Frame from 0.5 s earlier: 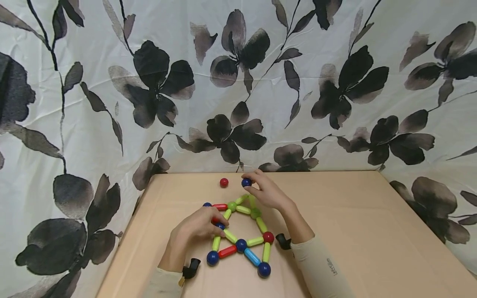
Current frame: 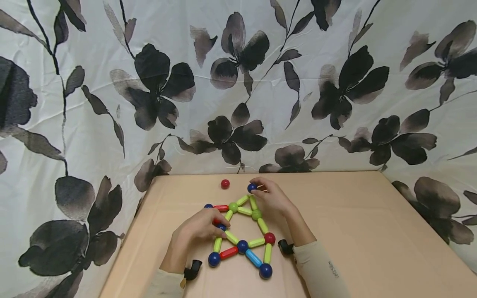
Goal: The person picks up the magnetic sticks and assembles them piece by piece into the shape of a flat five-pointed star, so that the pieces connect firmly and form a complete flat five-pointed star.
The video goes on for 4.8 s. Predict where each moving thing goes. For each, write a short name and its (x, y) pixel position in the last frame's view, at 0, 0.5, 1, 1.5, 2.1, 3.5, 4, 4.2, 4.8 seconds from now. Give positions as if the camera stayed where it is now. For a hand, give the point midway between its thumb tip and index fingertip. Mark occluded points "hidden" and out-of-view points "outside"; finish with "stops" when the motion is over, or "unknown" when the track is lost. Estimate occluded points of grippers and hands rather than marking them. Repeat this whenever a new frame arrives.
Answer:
dark blue magnetic ball: (252, 189) (249, 190) (250, 191) (251, 190) (251, 190) (250, 193) (250, 193) (250, 193) (231, 189)
right hand: (250, 187) (250, 190) (248, 192) (249, 193) (248, 194) (251, 200) (261, 237) (260, 241) (257, 216)

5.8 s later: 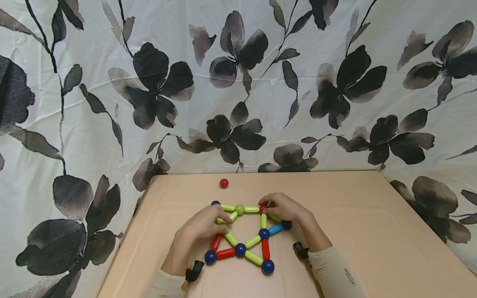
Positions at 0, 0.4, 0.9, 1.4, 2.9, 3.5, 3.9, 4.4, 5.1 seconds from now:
red magnetic stick: (284, 205) (284, 205) (285, 208) (281, 202) (248, 191) (247, 199) stops
right hand: (260, 210) (270, 197) (282, 203) (279, 207) (248, 189) (247, 195) (246, 199) (245, 200) (257, 191)

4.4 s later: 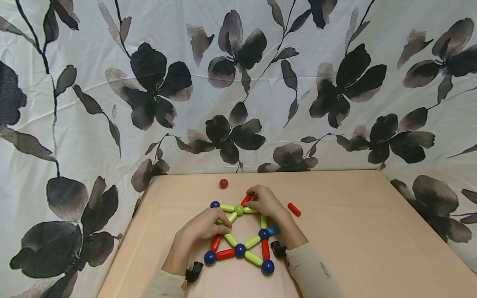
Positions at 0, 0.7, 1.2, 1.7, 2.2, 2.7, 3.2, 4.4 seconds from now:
red magnetic stick: (294, 209) (294, 209) (294, 209) (294, 209) (293, 208) (289, 201) (272, 185) (257, 197)
right hand: (244, 201) (257, 192) (277, 186) (287, 193) (287, 208) (286, 203) (269, 185) (253, 197)

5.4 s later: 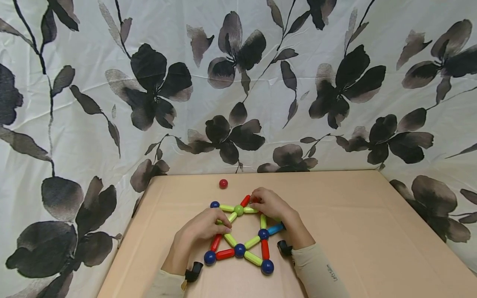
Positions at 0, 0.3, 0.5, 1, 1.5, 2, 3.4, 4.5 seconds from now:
red magnetic ball: (223, 184) (223, 184) (223, 184) (223, 184) (223, 184) (223, 183) (253, 184) (249, 192)
right hand: (248, 206) (248, 206) (248, 206) (249, 202) (248, 194) (225, 185) (248, 187) (250, 191)

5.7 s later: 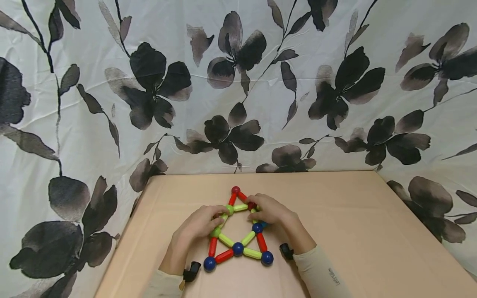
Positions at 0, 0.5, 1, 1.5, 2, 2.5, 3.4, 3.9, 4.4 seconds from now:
left hand: (225, 217) (227, 212) (227, 212) (226, 212) (225, 211) (226, 213) (226, 214) (208, 219) (213, 231)
right hand: (245, 213) (245, 213) (244, 214) (244, 214) (243, 215) (242, 210) (244, 210) (260, 206) (255, 229)

